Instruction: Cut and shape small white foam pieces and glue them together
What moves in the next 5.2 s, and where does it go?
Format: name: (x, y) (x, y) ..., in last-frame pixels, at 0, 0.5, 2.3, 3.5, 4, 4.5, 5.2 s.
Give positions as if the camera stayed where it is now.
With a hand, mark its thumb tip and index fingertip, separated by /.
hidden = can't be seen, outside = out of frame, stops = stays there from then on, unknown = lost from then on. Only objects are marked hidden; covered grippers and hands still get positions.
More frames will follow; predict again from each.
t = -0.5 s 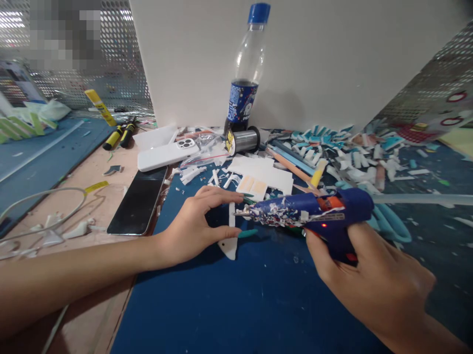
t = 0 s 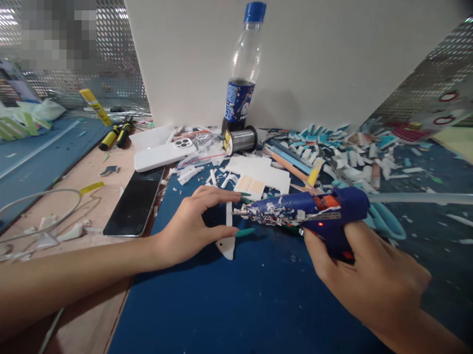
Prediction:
blue hot glue gun: (318, 214) (316, 214) (455, 236) (456, 241) stops
small white foam strip: (229, 213) (229, 214) (234, 234) (264, 282) (268, 257) (269, 251) (265, 250)
left hand: (236, 227)/(242, 200) (236, 226)/(241, 199) (243, 245)/(252, 204) (256, 292)/(255, 204) outside/(242, 312) (258, 342)/(240, 299) (248, 332)/(237, 297)
right hand: (313, 219)/(327, 250) (311, 219)/(318, 235) (421, 216)/(433, 214) (260, 235)/(273, 255) (256, 229)/(268, 245) (268, 224)/(272, 232) (266, 262)/(268, 232)

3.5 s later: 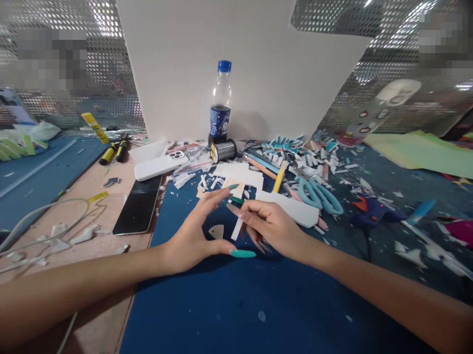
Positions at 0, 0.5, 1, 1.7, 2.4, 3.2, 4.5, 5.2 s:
white foam fish head with black eye: (217, 232) (217, 232) (217, 232) (218, 231) (217, 238) (229, 241) (226, 231) (226, 231)
left hand: (237, 246)/(234, 192) (245, 293)/(231, 271) (241, 282)/(230, 264) (235, 279)/(227, 263) (214, 241)/(217, 225) (224, 239)/(235, 218) (230, 234)/(232, 220) (227, 233)/(229, 220)
right hand: (237, 210)/(249, 228) (239, 215)/(249, 227) (247, 210)/(252, 218) (249, 240)/(249, 219) (248, 241)/(244, 219) (257, 244)/(242, 214) (243, 230)/(258, 248) (242, 227)/(256, 247)

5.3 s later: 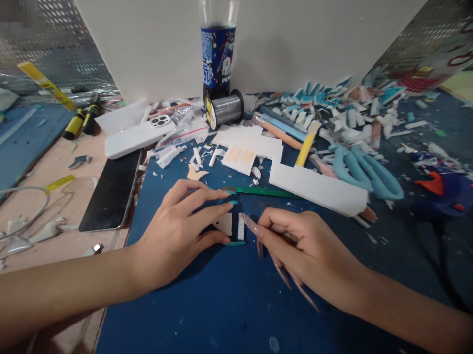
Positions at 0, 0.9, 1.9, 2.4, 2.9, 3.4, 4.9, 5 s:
left hand: (226, 229)/(231, 206) (220, 229)/(224, 198) (226, 229)/(226, 200) (226, 228)/(226, 199) (227, 229)/(227, 202) (223, 227)/(227, 200) (228, 228)/(225, 201) (227, 229)/(224, 203)
right hand: (247, 226)/(266, 250) (252, 224)/(269, 250) (254, 227)/(273, 248) (255, 226)/(273, 248) (255, 226)/(273, 248) (260, 225)/(274, 249) stops

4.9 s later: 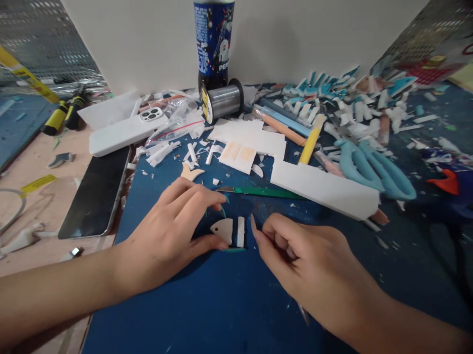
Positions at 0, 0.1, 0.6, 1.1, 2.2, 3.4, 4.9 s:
right hand: (265, 228)/(279, 255) (265, 228)/(278, 255) (265, 229)/(276, 254) (266, 229)/(279, 256) (264, 229)/(279, 254) (344, 237)/(296, 206) (299, 244)/(265, 235)

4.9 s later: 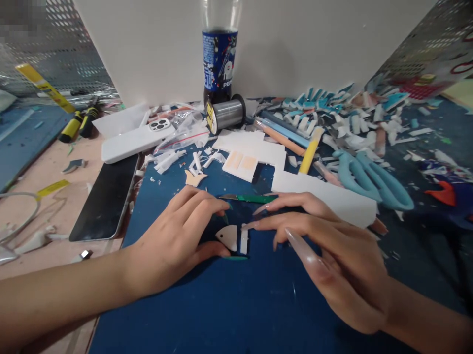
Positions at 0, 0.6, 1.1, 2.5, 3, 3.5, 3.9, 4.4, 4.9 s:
left hand: (225, 242)/(225, 213) (224, 236)/(227, 214) (215, 255)/(236, 207) (218, 250)/(234, 208) (219, 251)/(234, 206) (219, 253)/(234, 209) (218, 250)/(234, 209) (217, 254)/(233, 209) (214, 258)/(235, 206)
right hand: (298, 250)/(267, 241) (304, 235)/(284, 249) (299, 235)/(266, 231) (255, 254)/(261, 217) (256, 252)/(259, 219) (257, 255)/(258, 221) (260, 253)/(256, 219) (261, 254)/(258, 220) (267, 261)/(265, 216)

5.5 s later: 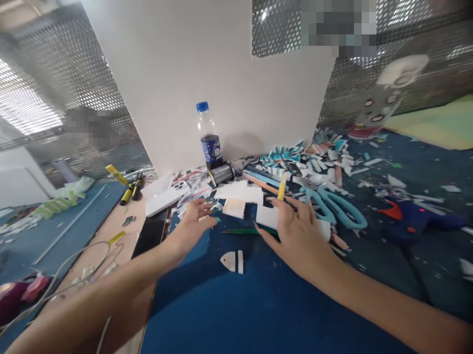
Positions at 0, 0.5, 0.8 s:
long notched white foam sheet with orange marks: (262, 206) (265, 200) (270, 181)
left hand: (217, 212)/(213, 200) (223, 185)/(226, 186) (224, 183)/(228, 184)
right hand: (262, 223)/(272, 200) (270, 217)/(275, 199) (276, 220)/(293, 206)

